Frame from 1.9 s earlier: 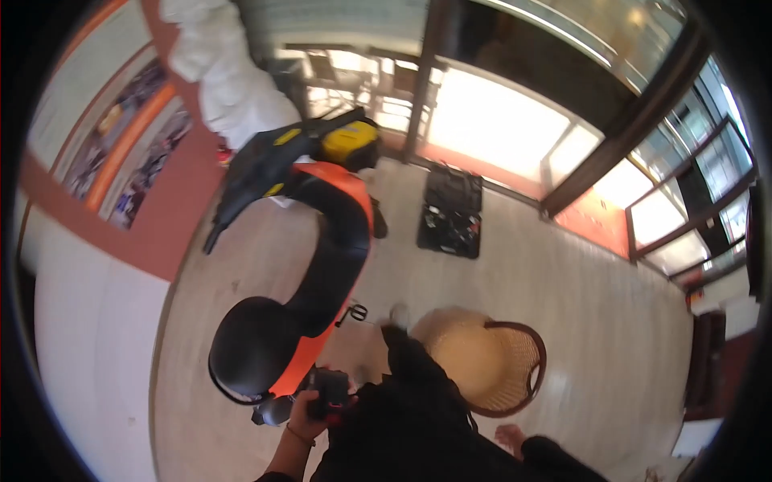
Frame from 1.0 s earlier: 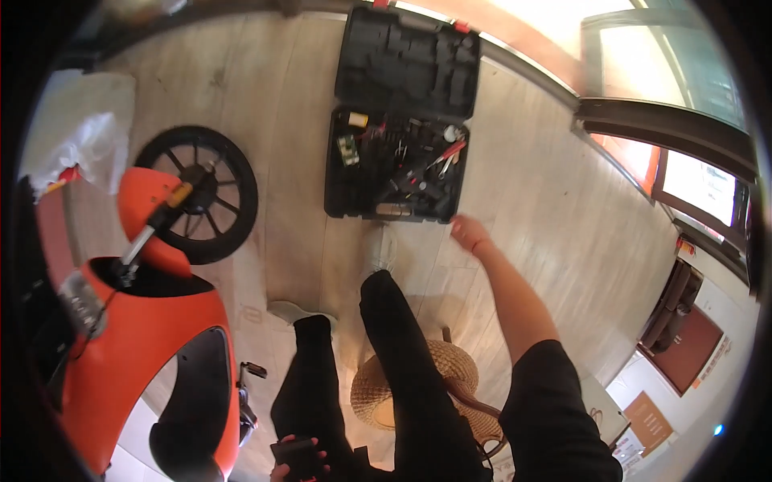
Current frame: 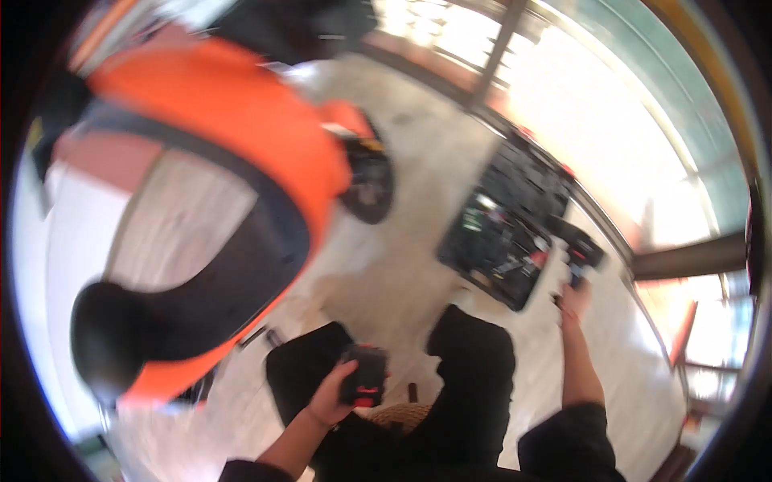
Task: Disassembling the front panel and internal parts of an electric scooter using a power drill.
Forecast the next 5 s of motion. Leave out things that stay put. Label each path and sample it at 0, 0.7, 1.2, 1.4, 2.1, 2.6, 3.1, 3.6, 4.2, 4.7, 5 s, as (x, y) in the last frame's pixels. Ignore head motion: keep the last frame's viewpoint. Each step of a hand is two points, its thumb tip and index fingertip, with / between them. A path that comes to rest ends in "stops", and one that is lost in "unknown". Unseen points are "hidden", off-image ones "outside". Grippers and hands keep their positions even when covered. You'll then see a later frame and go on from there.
black cordless power drill: (577, 251) outside outside outside outside outside outside (521, 465) (475, 340) (501, 297) (510, 306)
black drill battery pack with red latch: (363, 376) (344, 479) outside (366, 477) outside outside outside outside (458, 404) (469, 325) hidden
left hand: (353, 362)/(371, 349) (314, 469)/(351, 463) (334, 463)/(378, 457) (346, 457)/(381, 452) (377, 468)/(391, 470) outside outside (362, 451)/(387, 448) (346, 321)/(358, 321) (445, 274)/(450, 266) (446, 277)/(454, 270)
right hand: (565, 284)/(575, 279) outside (467, 465)/(445, 472) (447, 472)/(431, 459) outside outside outside (469, 475)/(453, 460) (448, 371)/(454, 333) (476, 318)/(464, 312) (499, 314)/(465, 322)

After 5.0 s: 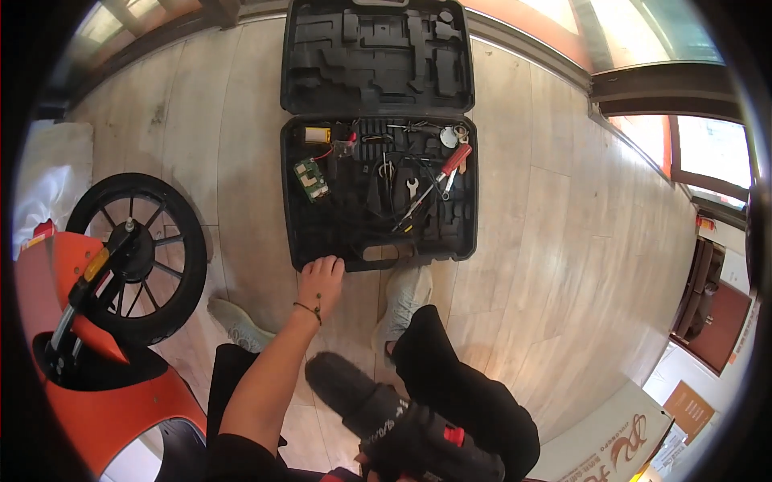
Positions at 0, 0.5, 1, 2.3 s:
black cordless power drill: (408, 434) (436, 393) (459, 339) (468, 354)
green circuit board with wired yellow cell: (311, 178) (311, 178) (326, 186) (325, 204)
thin black cable: (341, 207) (350, 219) (401, 201) (401, 201)
left hand: (335, 278)/(339, 261) (320, 247)/(314, 227) (334, 214)/(307, 177) (308, 160)/(307, 154)
right hand: outside/(352, 470) (413, 468)/(344, 463) (508, 395)/(408, 403) (419, 430)/(399, 398)

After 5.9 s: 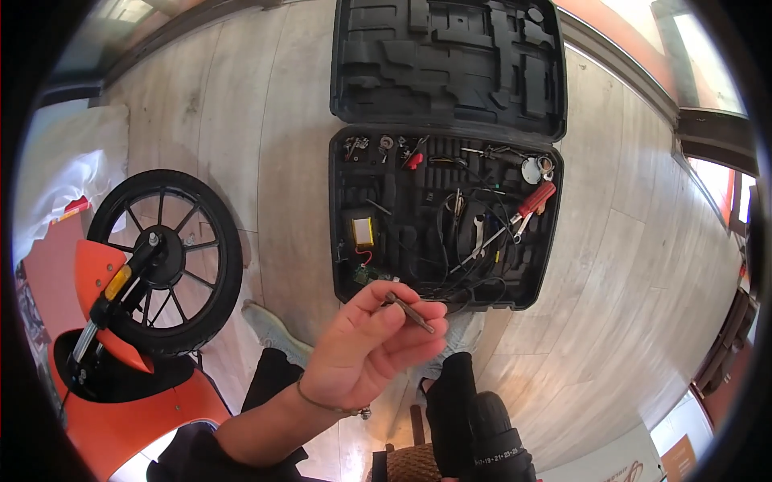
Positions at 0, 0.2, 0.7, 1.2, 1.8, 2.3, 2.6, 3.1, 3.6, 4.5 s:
black cordless power drill: (497, 448) (497, 446) (493, 447) outside outside outside outside outside outside outside
metal screwdriver bit: (411, 313) (408, 314) (406, 315) (325, 427) outside hidden hidden hidden hidden outside
left hand: (381, 310)/(404, 293) (376, 310)/(398, 297) (387, 319)/(398, 294) (310, 420)/(307, 413) outside unknown
right hand: outside/(444, 476) outside/(443, 476) outside/(421, 472) outside outside outside outside outside outside outside

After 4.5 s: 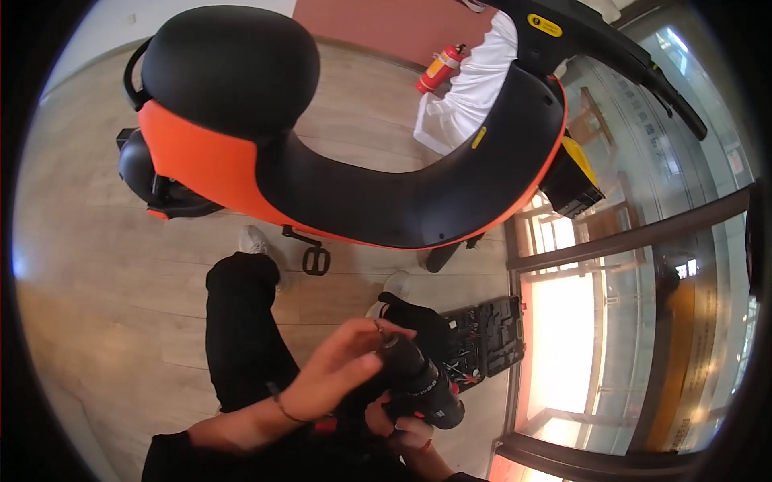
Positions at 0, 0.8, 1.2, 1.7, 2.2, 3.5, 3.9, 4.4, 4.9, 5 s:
black cordless power drill: (425, 386) (411, 361) (397, 315) (402, 261) (393, 200) (413, 164) stops
black drill battery pack with red latch: (335, 431) (324, 419) (316, 366) (344, 279) (392, 224) (430, 208) stops
metal screwdriver bit: (380, 331) (363, 302) (355, 254) (372, 235) (354, 175) (388, 172) stops
left hand: (380, 359)/(388, 335) (372, 333)/(380, 303) (375, 271)/(375, 253) (391, 224)/(391, 222) (367, 199)/(374, 206) (424, 241)/(423, 243) (421, 235)/(421, 239) stops
right hand: (408, 425)/(377, 400) (414, 394)/(373, 383) (403, 342)/(366, 333) (403, 275)/(375, 270) (383, 216)/(384, 208) (410, 175)/(413, 180) stops

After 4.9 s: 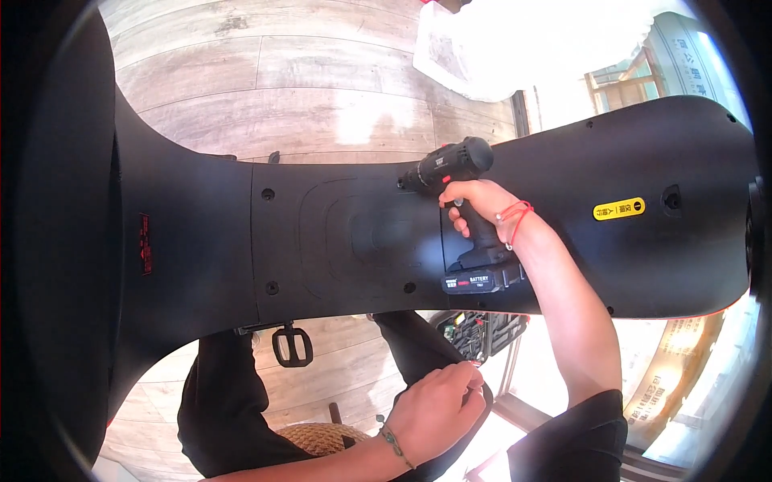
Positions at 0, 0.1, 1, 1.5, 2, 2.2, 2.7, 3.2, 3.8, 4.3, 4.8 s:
black cordless power drill: (450, 170) (450, 170) (452, 175) (446, 177) (451, 176) (450, 179) (448, 190) (441, 222) (459, 368) (420, 409) (353, 393)
black drill battery pack with red latch: (481, 276) (482, 276) (423, 261) (436, 288) (444, 286) (444, 287) (435, 301) (399, 317) hidden hidden (350, 448)
metal screwdriver bit: (401, 186) (401, 185) (401, 183) (400, 184) (401, 182) (399, 183) (400, 183) (403, 187) (446, 272) (478, 340) (417, 343)
left hand: (476, 393)/(473, 386) (477, 394)/(474, 387) (479, 396)/(475, 386) (477, 398)/(474, 388) (477, 401)/(474, 390) (476, 400)/(473, 389) (480, 398)/(477, 387) (478, 400)/(477, 389) (457, 399)/(439, 366) (415, 470)/(425, 400) (362, 431)/(362, 415)
right hand: (443, 196)/(444, 203) (443, 196)/(445, 203) (438, 169)/(432, 193) (424, 198)/(427, 206) (431, 198)/(433, 207) (430, 199)/(434, 208) (427, 215)/(430, 219) (414, 244)/(413, 241) (412, 379)/(422, 361) (372, 433)/(386, 400) (434, 432)/(448, 411)

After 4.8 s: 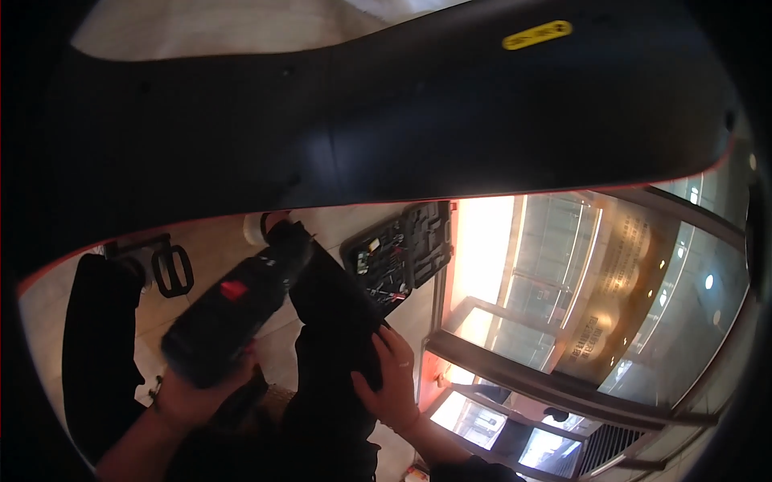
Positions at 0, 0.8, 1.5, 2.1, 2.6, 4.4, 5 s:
black cordless power drill: (232, 316) (193, 365) (261, 273) (265, 175) (278, 124) (247, 3) outside
black drill battery pack with red latch: (241, 400) hidden hidden hidden hidden (264, 72) (270, 82)
metal screwdriver bit: (310, 236) (233, 294) (276, 217) (404, 60) (432, 38) outside outside
left hand: (252, 372)/(250, 349) (206, 402)/(201, 380) (286, 370)/(281, 286) (305, 271)/(298, 251) (314, 200)/(307, 193) (250, 14)/(274, 23) (261, 13)/(281, 23)
right hand: (359, 371)/(370, 340) (369, 375)/(376, 356) (355, 357)/(361, 341) (363, 344)/(369, 324) (402, 316)/(427, 284) (753, 219)/(741, 206) (753, 247)/(751, 230)

